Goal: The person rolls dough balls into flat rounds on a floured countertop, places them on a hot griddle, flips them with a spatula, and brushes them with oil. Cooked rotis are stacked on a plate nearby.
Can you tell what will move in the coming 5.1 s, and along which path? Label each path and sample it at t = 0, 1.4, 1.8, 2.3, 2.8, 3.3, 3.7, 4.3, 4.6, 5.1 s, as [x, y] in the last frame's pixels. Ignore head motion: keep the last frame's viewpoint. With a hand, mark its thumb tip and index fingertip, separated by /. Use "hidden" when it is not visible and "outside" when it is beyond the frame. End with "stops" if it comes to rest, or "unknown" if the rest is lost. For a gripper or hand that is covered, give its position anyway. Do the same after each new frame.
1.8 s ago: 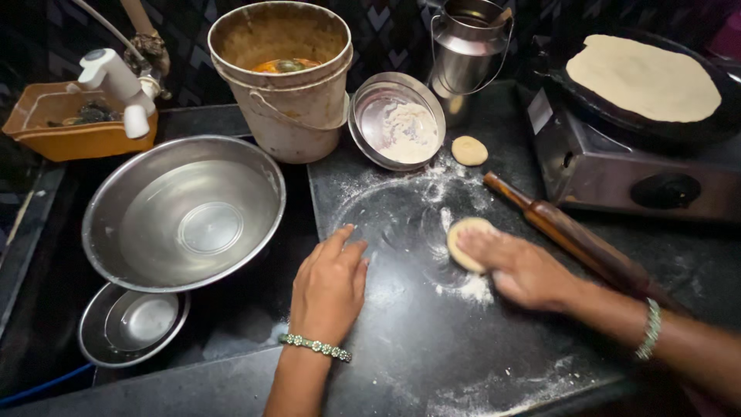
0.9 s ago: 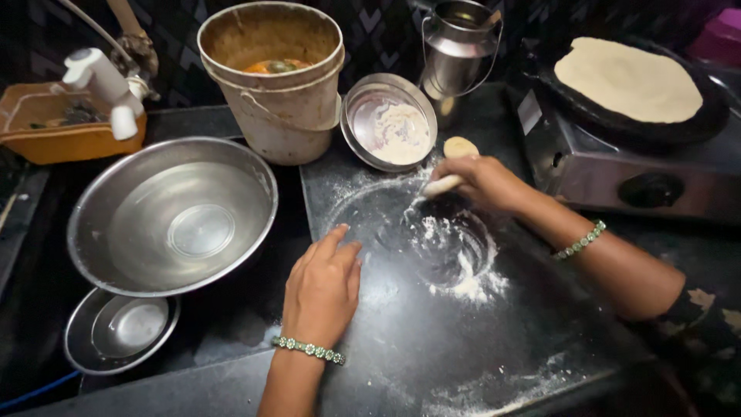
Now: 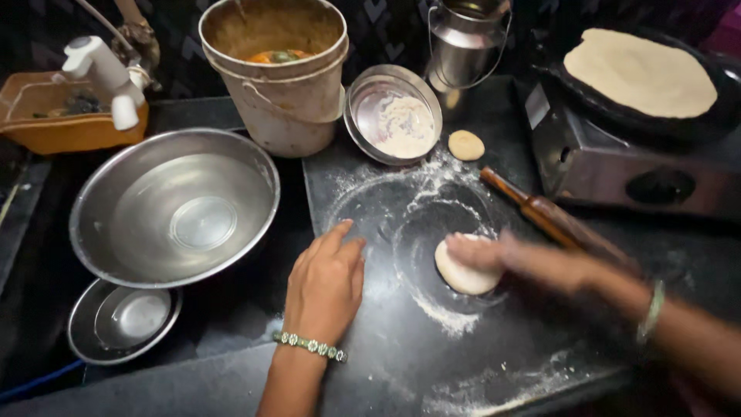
flattened dough round: [467, 265] [452, 241] [447, 240] [465, 269] [465, 272] [448, 248] [457, 256] stops
wooden rolling pin: [573, 234] [573, 234] [573, 234] [573, 234] [573, 234] [573, 234] [573, 234] [574, 248] [506, 258] [460, 258]
left hand: [360, 259]/[360, 243] [363, 262]/[362, 244] [362, 262]/[361, 244] [362, 261]/[361, 244] [359, 261]/[360, 243] [359, 265]/[359, 245] [353, 262]/[354, 244] [361, 260]/[363, 234] [415, 290]/[434, 225] [395, 236]/[357, 186]
right hand: [464, 293]/[446, 242] [462, 246]/[447, 207] [454, 254]/[437, 211] [480, 239]/[468, 225] [474, 271]/[455, 243] [443, 229]/[438, 201] [415, 254]/[396, 211] [593, 297]/[625, 261] [545, 291]/[543, 247] [508, 209]/[515, 169]

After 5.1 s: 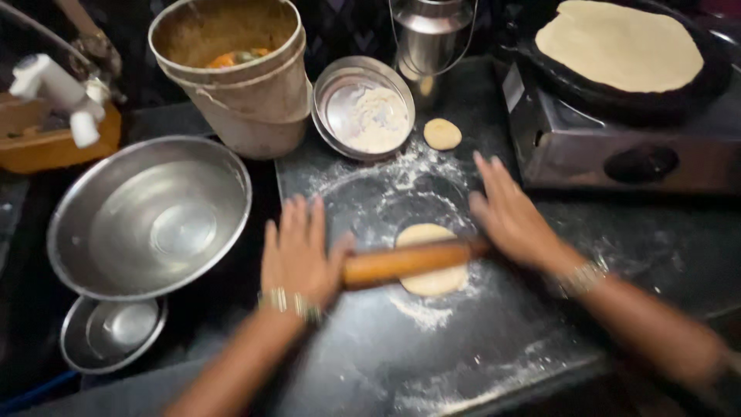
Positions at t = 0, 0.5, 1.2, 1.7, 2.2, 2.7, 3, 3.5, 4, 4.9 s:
wooden rolling pin: [408, 262] [415, 268] [417, 303] [440, 224] [459, 215] [505, 200] [547, 184] [518, 198] stops
large pale roti: [619, 46] [619, 46] [619, 46] [619, 46] [619, 46] [619, 46] [619, 46] [617, 58] outside [616, 52]
left hand: [355, 241]/[315, 193] [360, 265]/[321, 208] [383, 333]/[361, 264] [419, 272]/[396, 267] [459, 262]/[433, 221] [515, 213]/[471, 171] [563, 184]/[534, 142] [519, 187]/[497, 151] [510, 183]/[477, 151] [503, 143]/[510, 165]
right hand: [474, 205]/[480, 163] [477, 223]/[489, 172] [498, 301]/[503, 231] [647, 269]/[665, 224] outside outside outside outside outside [696, 58]/[665, 53]

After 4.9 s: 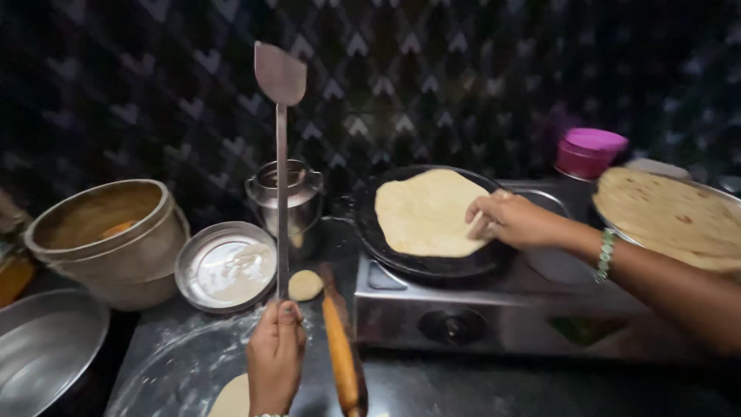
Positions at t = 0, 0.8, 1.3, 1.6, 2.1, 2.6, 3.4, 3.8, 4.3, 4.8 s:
long metal spatula: [281, 191] [203, 207] [212, 203] [218, 206] [250, 210] [325, 197] [316, 202] stops
basting brush with red tip: [301, 177] [309, 144] [314, 123] [358, 123] [455, 94] [472, 146] [435, 162] [506, 142] [533, 150] [495, 166]
left hand: [288, 304]/[303, 322] [228, 308]/[242, 321] [234, 309]/[249, 325] [239, 308]/[255, 323] [257, 313]/[270, 328] [313, 296]/[322, 315] [303, 307]/[312, 325] stops
right hand: [490, 222]/[469, 216] [285, 177]/[290, 174] [313, 116]/[316, 118] [366, 108]/[366, 112] [472, 81]/[469, 86] [483, 137]/[475, 134] [443, 152]/[437, 153] [497, 142]/[495, 141] [529, 145]/[530, 145] [492, 155]/[493, 157]

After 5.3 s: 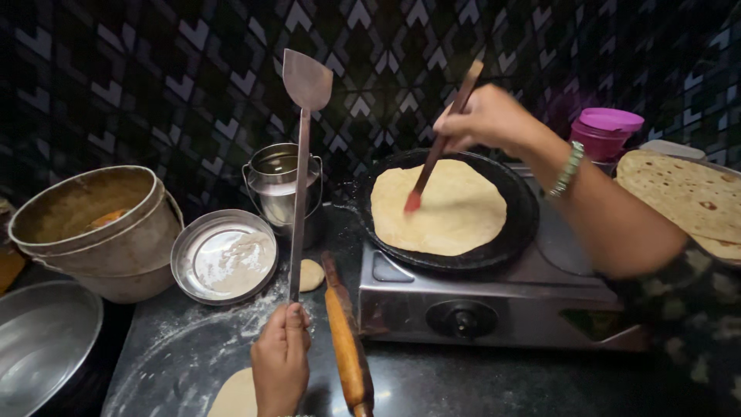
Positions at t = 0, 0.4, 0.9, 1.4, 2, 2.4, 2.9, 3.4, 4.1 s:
long metal spatula: [300, 193] [296, 187] [258, 201] [295, 197] [612, 213] [633, 251] [542, 212] [507, 167] [293, 164]
large pale roti: [439, 207] [439, 207] [439, 207] [439, 207] [439, 207] [439, 207] [435, 191] [464, 195] [458, 198]
basting brush with red tip: [445, 136] [458, 166] [377, 89] [349, 120] [306, 165] stops
left hand: [294, 308]/[305, 326] [291, 308]/[303, 326] [273, 309]/[287, 320] [292, 317]/[327, 324] [325, 298]/[370, 305] [275, 295]/[332, 306] [221, 306]/[292, 302] [37, 352]/[147, 323] [326, 295]/[337, 304]
right hand: [442, 125]/[442, 129] [461, 155]/[455, 159] [387, 77]/[387, 84] [346, 164]/[339, 176] [670, 292]/[647, 279] outside/[727, 289] [577, 229]/[561, 217] [566, 232]/[557, 204] [504, 218]/[473, 202]

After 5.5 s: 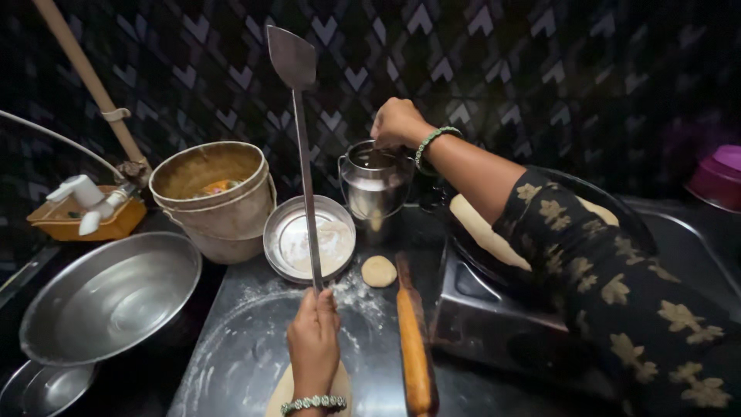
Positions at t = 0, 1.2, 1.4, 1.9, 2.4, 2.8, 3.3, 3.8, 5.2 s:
long metal spatula: [306, 174] [317, 180] [325, 180] [368, 185] [372, 186] [373, 186] [392, 192] [397, 196] [384, 188]
basting brush with red tip: [375, 147] [460, 102] [514, 87] [651, 153] [578, 122] [578, 143] [616, 161] [656, 188] hidden
left hand: [325, 292]/[334, 308] [334, 294]/[342, 315] [341, 297]/[347, 318] [365, 305]/[368, 326] [368, 307]/[372, 328] [369, 308]/[374, 330] [380, 311]/[381, 332] [384, 314]/[385, 335] [385, 308]/[392, 321]
right hand: [379, 149]/[384, 145] [471, 88]/[468, 93] [536, 71]/[530, 76] [648, 149]/[638, 143] [566, 130]/[562, 120] [578, 144]/[575, 135] [611, 165]/[608, 155] [653, 188]/[649, 178] [441, 152]/[432, 155]

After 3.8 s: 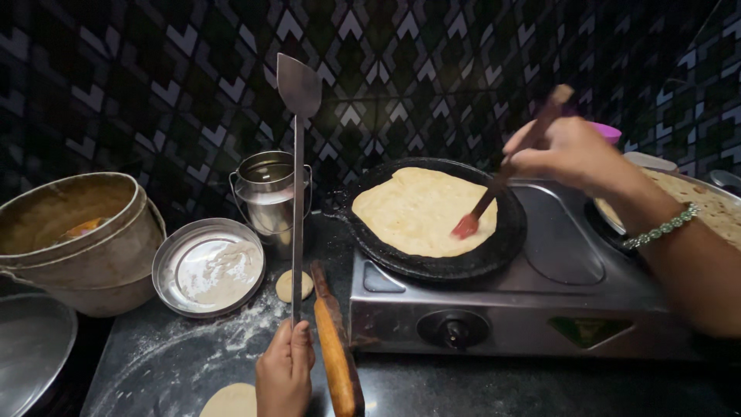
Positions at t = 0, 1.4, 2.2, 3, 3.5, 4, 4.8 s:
long metal spatula: [298, 203] [279, 197] [597, 235] [551, 250] [544, 166] [500, 222] [477, 239]
large pale roti: [425, 212] [425, 212] [425, 212] [433, 214] [464, 130] [442, 210] [442, 210]
basting brush with red tip: [512, 162] hidden [285, 162] stops
left hand: [302, 325]/[307, 345] [298, 319]/[309, 330] [316, 308]/[335, 314] [283, 310]/[303, 315] [197, 316]/[236, 317] [163, 329]/[210, 327] [220, 294]/[236, 304]
right hand: [510, 162]/[507, 154] [330, 153]/[324, 157] [680, 295]/[668, 270] [628, 282]/[611, 268] [567, 196]/[558, 175] [566, 264]/[552, 244] [539, 282]/[526, 261]

